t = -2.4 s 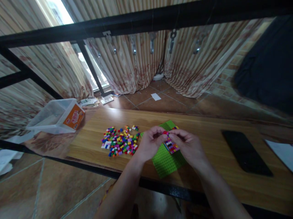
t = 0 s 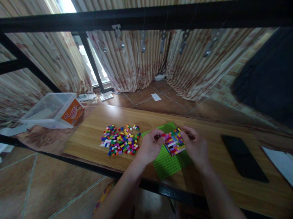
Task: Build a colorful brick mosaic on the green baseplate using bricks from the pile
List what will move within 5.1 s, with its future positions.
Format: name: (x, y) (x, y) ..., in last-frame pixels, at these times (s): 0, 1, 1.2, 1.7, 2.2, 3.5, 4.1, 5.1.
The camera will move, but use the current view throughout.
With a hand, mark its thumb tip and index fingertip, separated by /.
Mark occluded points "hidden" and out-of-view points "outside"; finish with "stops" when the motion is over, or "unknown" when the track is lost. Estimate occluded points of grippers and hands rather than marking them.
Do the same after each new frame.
small pink brick: (163, 135) (171, 136) (172, 138) (179, 134) (176, 131) hidden hidden hidden
small pink brick: hidden hidden hidden hidden hidden (174, 140) (180, 136) (177, 135)
left hand: (166, 138)/(166, 139) (172, 138)/(171, 139) (173, 139)/(172, 139) (168, 138)/(168, 138) (167, 138)/(167, 138) (175, 141)/(173, 137) (166, 136)/(165, 136) (166, 137)/(166, 137)
right hand: (181, 131)/(181, 128) (171, 138)/(169, 141) (175, 137)/(173, 138) (180, 133)/(180, 135) (176, 131)/(178, 131) (174, 138)/(172, 141) (180, 136)/(180, 137) (176, 134)/(177, 132)

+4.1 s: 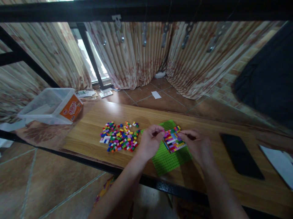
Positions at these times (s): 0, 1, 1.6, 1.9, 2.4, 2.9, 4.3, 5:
small magenta brick: hidden (163, 134) (164, 134) (167, 135) (187, 135) (183, 135) (180, 132) hidden
left hand: (165, 133)/(165, 133) (165, 135)/(165, 134) (166, 136)/(167, 134) (167, 136)/(168, 135) (166, 136)/(167, 136) (167, 137)/(168, 137) (166, 137)/(168, 137) (136, 127)/(141, 127)
right hand: (179, 133)/(179, 134) (176, 131)/(176, 129) (183, 130)/(181, 130) (169, 138)/(167, 135) (188, 136)/(188, 136) (185, 135)/(182, 135) (179, 132)/(178, 131) (185, 130)/(183, 130)

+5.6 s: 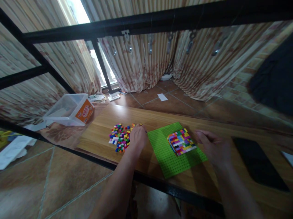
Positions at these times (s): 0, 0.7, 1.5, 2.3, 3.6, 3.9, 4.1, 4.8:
small purple brick: hidden (181, 134) (192, 135) (183, 135) hidden hidden hidden hidden
left hand: (143, 132)/(146, 133) (184, 136)/(182, 134) (169, 133)/(169, 130) (174, 136)/(173, 134) (174, 142)/(175, 136) (174, 142)/(175, 136) (174, 142)/(175, 136) (138, 127)/(140, 123)
right hand: (197, 132)/(195, 132) (183, 137)/(181, 133) (192, 135)/(192, 134) (186, 136)/(183, 136) (188, 136)/(189, 135) (186, 135)/(187, 135) (186, 135)/(187, 134) (183, 143)/(186, 137)

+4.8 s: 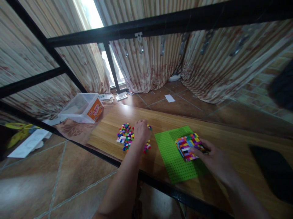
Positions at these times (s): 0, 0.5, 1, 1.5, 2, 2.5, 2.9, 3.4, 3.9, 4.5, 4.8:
small yellow brick: hidden (152, 125) (183, 136) (189, 138) (191, 131) (188, 130) (187, 130) hidden hidden hidden hidden
small white brick: hidden hidden hidden hidden hidden hidden (176, 136) (178, 135) (186, 134) (190, 133) hidden
left hand: (145, 127)/(148, 124) (149, 126)/(153, 124) (182, 140)/(182, 132) (186, 143)/(186, 137) (174, 136)/(177, 133) (174, 136)/(178, 134) (176, 138)/(179, 136) (179, 136)/(179, 130) (183, 136)/(181, 130) (176, 138)/(174, 132) (177, 140)/(177, 134)
right hand: (192, 146)/(195, 141) (187, 138)/(185, 132) (188, 139)/(185, 135) (189, 139)/(185, 140) (193, 131)/(189, 132) (189, 131)/(186, 132) (188, 131)/(185, 132) (188, 135)/(184, 133) (188, 135)/(185, 135) (191, 132)/(189, 133) (190, 132)/(188, 133)

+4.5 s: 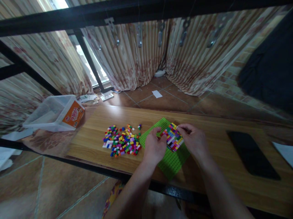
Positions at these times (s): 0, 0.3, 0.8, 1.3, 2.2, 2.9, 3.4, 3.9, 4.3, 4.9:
left hand: (164, 135)/(162, 129) (166, 137)/(165, 131) (165, 138)/(167, 132) (148, 130)/(149, 125) (157, 125)/(157, 124) (171, 135)/(171, 132) (160, 130)/(160, 127) (158, 130)/(158, 127) (158, 130)/(158, 127) (160, 130)/(161, 128)
right hand: (178, 127)/(177, 128) (177, 127)/(175, 129) (176, 127)/(175, 129) (178, 129)/(178, 128) (180, 127)/(177, 126) (171, 135)/(164, 132) (186, 129)/(182, 126) (180, 129)/(178, 129) (178, 128)/(177, 127) (178, 129)/(179, 125)

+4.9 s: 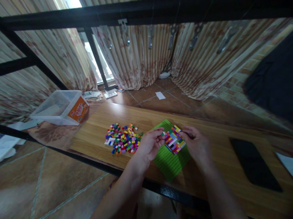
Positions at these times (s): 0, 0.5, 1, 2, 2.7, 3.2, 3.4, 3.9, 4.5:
small white brick: (164, 133) (167, 135) (172, 135) (177, 131) hidden hidden hidden hidden hidden
left hand: (163, 132)/(163, 130) (167, 133)/(168, 131) (166, 132)/(167, 132) (162, 131)/(162, 130) (165, 129)/(163, 131) (169, 131)/(165, 130) (171, 132)/(166, 132) (165, 131)/(164, 133) (165, 133)/(165, 132)
right hand: (180, 131)/(181, 128) (172, 136)/(166, 133) (174, 135)/(172, 135) (177, 130)/(178, 128) (176, 129)/(180, 125) (168, 137)/(165, 135) (167, 139)/(166, 137) (179, 134)/(179, 132) (176, 132)/(176, 132)

